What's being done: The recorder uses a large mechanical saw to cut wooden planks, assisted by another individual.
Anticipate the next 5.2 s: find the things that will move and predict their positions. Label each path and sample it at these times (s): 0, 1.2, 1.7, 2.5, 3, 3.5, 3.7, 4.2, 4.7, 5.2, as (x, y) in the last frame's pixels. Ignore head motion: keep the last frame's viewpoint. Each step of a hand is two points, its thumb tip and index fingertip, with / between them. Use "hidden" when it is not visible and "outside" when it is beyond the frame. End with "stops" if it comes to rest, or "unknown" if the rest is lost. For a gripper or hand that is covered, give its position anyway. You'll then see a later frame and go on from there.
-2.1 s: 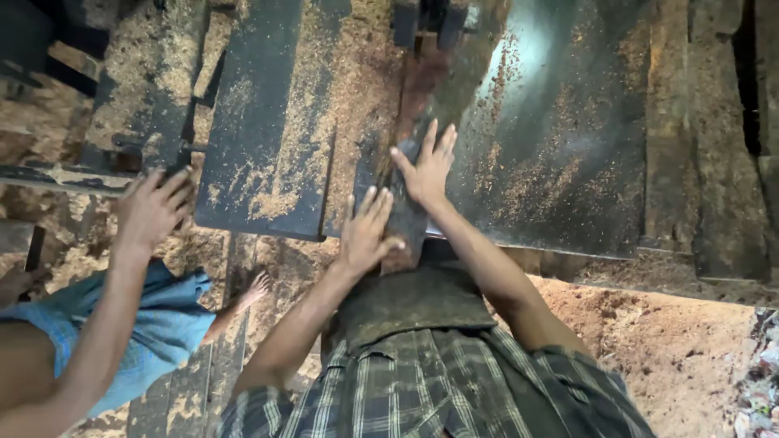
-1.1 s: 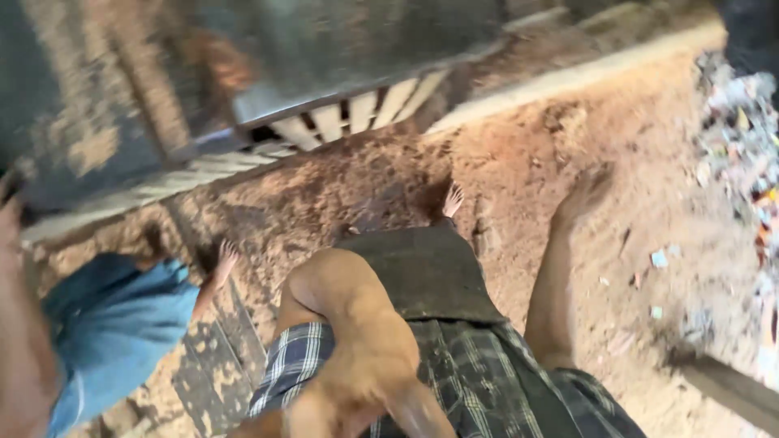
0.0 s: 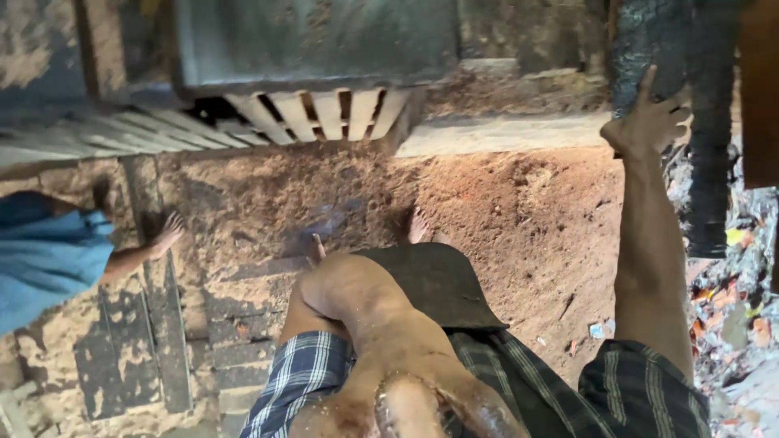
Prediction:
long narrow dark bark-covered slab: (648, 55) (346, 199) (435, 229) (279, 263) (221, 306) outside outside outside outside outside
left hand: (299, 255)/(296, 198) (399, 270)/(397, 269) (492, 277)/(502, 273) (321, 270)/(370, 286) (267, 277)/(312, 295) (329, 429)/outside outside outside outside outside
right hand: (620, 132)/(656, 65) (401, 281)/(426, 275) (505, 282)/(526, 278) (450, 291)/(440, 287) (389, 317)/(391, 318) (298, 332)/(329, 284) (300, 369)/(335, 313) outside/(336, 403) outside/(329, 376) (274, 423)/(321, 360)

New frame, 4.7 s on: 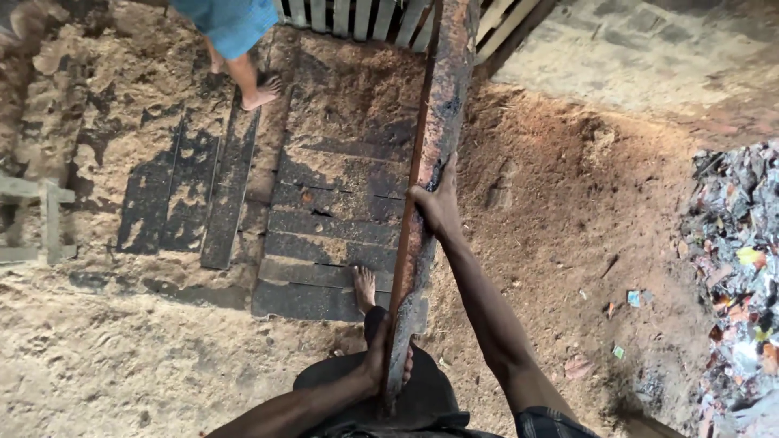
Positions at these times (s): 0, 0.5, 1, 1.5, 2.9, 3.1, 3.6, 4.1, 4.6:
long narrow dark bark-covered slab: (428, 176) (429, 157) (430, 145) (428, 131) (434, 88) (430, 89) (434, 71) (431, 56) (432, 29)
left hand: (383, 316)/(409, 352) (381, 306)/(408, 342) (379, 297)/(406, 333) (375, 287)/(402, 322) (382, 245)/(407, 280) (381, 241)/(405, 276) (384, 221)/(409, 257) (381, 208)/(406, 239) (381, 193)/(407, 222)
right hand: (411, 196)/(463, 154) (405, 176)/(461, 135) (406, 167)/(462, 125) (404, 157)/(461, 115) (411, 30)/outside (419, 36)/outside (420, 13)/outside outside outside

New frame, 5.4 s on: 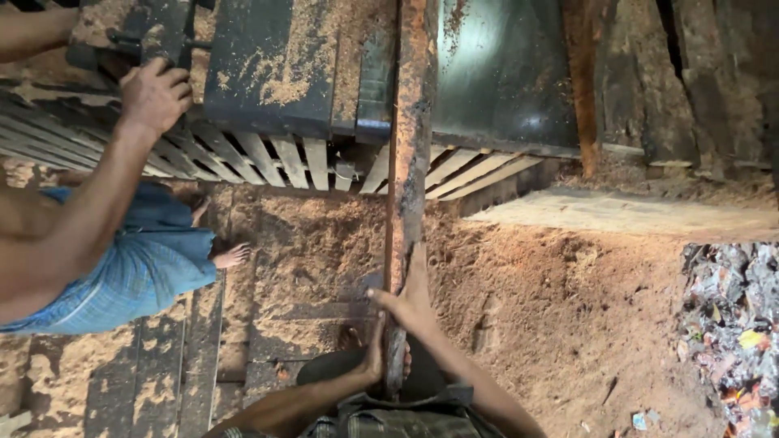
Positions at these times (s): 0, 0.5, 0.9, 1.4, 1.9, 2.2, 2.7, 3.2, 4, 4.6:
wide reddish plank with curved bark edge: (587, 67) (587, 67) (587, 67) (587, 67) (587, 67) (587, 67) (587, 67) (587, 67) (461, 100) (421, 98)
long narrow dark bark-covered slab: (410, 164) (409, 148) (412, 120) (414, 100) (414, 80) (412, 70) (412, 55) (410, 41) hidden hidden
left hand: (377, 317)/(405, 348) (381, 295)/(408, 328) (378, 274)/(406, 306) (371, 248)/(401, 276) (410, 264)/(380, 211) (410, 250)/(378, 195) (402, 204)/(377, 151) (401, 150)/(373, 96) (437, 275)/(440, 264) (393, 300)/(397, 276)
right hand: (366, 293)/(418, 236) (384, 276)/(416, 223) (386, 252)/(418, 202) (382, 227)/(419, 181) (379, 187)/(419, 145) (382, 160)/(421, 118) (380, 117)/(421, 76) (553, 76)/(617, 49) (418, 198)/(461, 174) (385, 216)/(414, 189)

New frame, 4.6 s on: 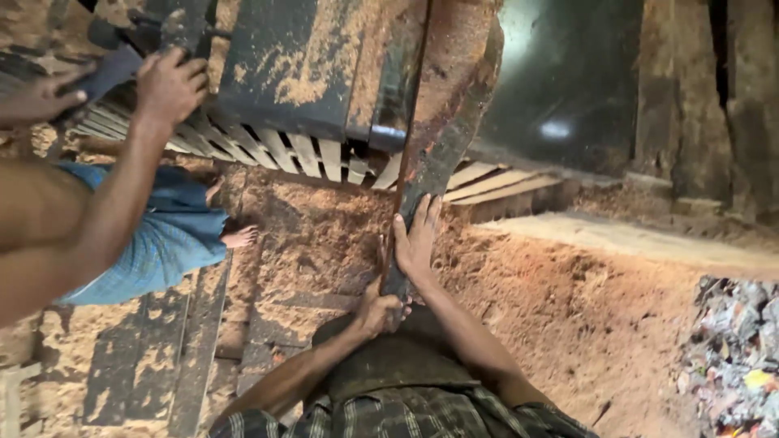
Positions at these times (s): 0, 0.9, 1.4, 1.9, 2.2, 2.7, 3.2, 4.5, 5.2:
wide reddish plank with curved bark edge: (448, 103) (468, 20) (467, 13) (462, 5) (464, 20) hidden hidden hidden hidden
long narrow dark bark-covered slab: hidden (645, 116) (645, 116) (645, 116) (645, 116) (585, 147) (426, 276) (391, 371) (390, 341)
left hand: (397, 303)/(403, 279) (416, 220)/(412, 169) (427, 151)/(422, 99) (425, 104)/(422, 60) (438, 106)/(419, 59) (474, 266)/(466, 233) (376, 376)/(384, 378) outside outside
right hand: (398, 218)/(430, 194) (417, 123)/(451, 102) (436, 69)/(460, 55) (426, 113)/(443, 85) (490, 112)/(525, 78) (559, 218)/(564, 215) (410, 352)/(402, 342) (376, 388)/(417, 345) (370, 379)/(413, 334)

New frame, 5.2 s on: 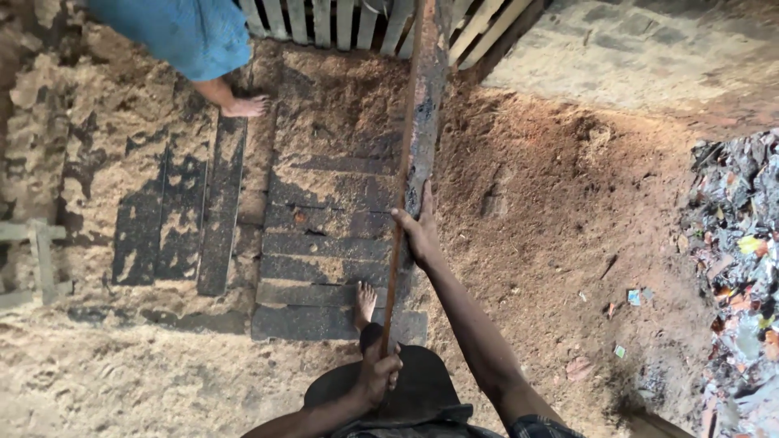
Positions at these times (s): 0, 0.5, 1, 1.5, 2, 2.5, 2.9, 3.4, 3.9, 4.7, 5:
long narrow dark bark-covered slab: (417, 152) (422, 135) (424, 105) (424, 77) (423, 56) (418, 36) (420, 23) outside outside outside outside
left hand: (398, 360)/(397, 351) (392, 349)/(392, 341) (393, 322)/(393, 314) (394, 300)/(395, 291) (389, 282)/(389, 276) (386, 256)/(389, 252) (387, 254)/(389, 247) (390, 238)/(391, 229) (396, 209)/(396, 203) (404, 158)/(404, 153) (401, 149)/(402, 145)
right hand: (392, 213)/(432, 181) (387, 202)/(431, 172) (391, 173)/(431, 147) (393, 148)/(433, 126) (380, 116)/(435, 94) (388, 98)/(435, 64) (389, 88)/(434, 55) (391, 65)/(436, 28) (401, 37)/(442, 1) outside (405, 5)/outside

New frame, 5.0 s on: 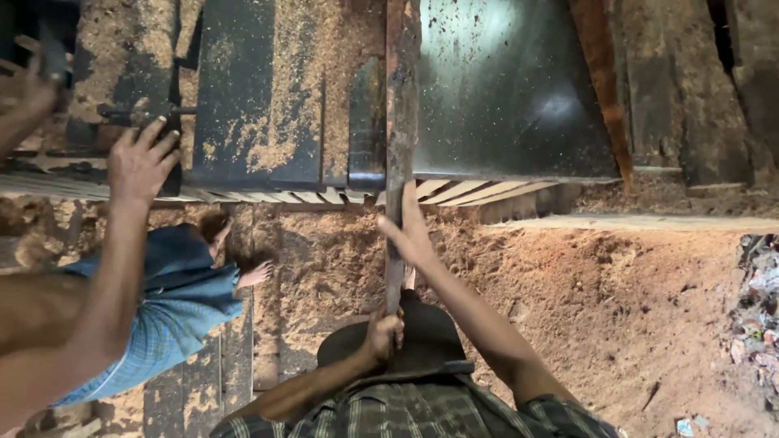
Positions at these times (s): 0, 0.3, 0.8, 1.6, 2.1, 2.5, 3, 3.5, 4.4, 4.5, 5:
wide reddish plank with curved bark edge: (599, 73) (599, 73) (599, 73) (568, 43) (471, 106) (412, 123) (415, 83) (417, 44) (367, 69) (367, 69) hidden
long narrow dark bark-covered slab: (400, 134) (393, 126) (393, 98) (389, 70) (433, 48) (474, 28) (532, 0) (532, 0) (597, 146) (592, 124) (478, 190)
left hand: (400, 321)/(400, 313) (395, 302)/(399, 302) (391, 242)/(365, 205) (400, 115)/(360, 80) (438, 310)/(437, 298) (402, 318)/(398, 300) (409, 269)/(404, 267) (402, 210)/(402, 219) (378, 250)/(356, 236) (368, 285)/(360, 276) (393, 302)/(392, 294)
right hand: (379, 219)/(411, 181) (380, 272)/(400, 229) (374, 209)/(395, 173) (567, 108)/(592, 93) (419, 253)/(459, 222) (381, 217)/(410, 187) (396, 158)/(415, 137) (410, 75)/(428, 64) (537, 142)/(580, 112) (593, 178)/(622, 178) (424, 250)/(438, 236)

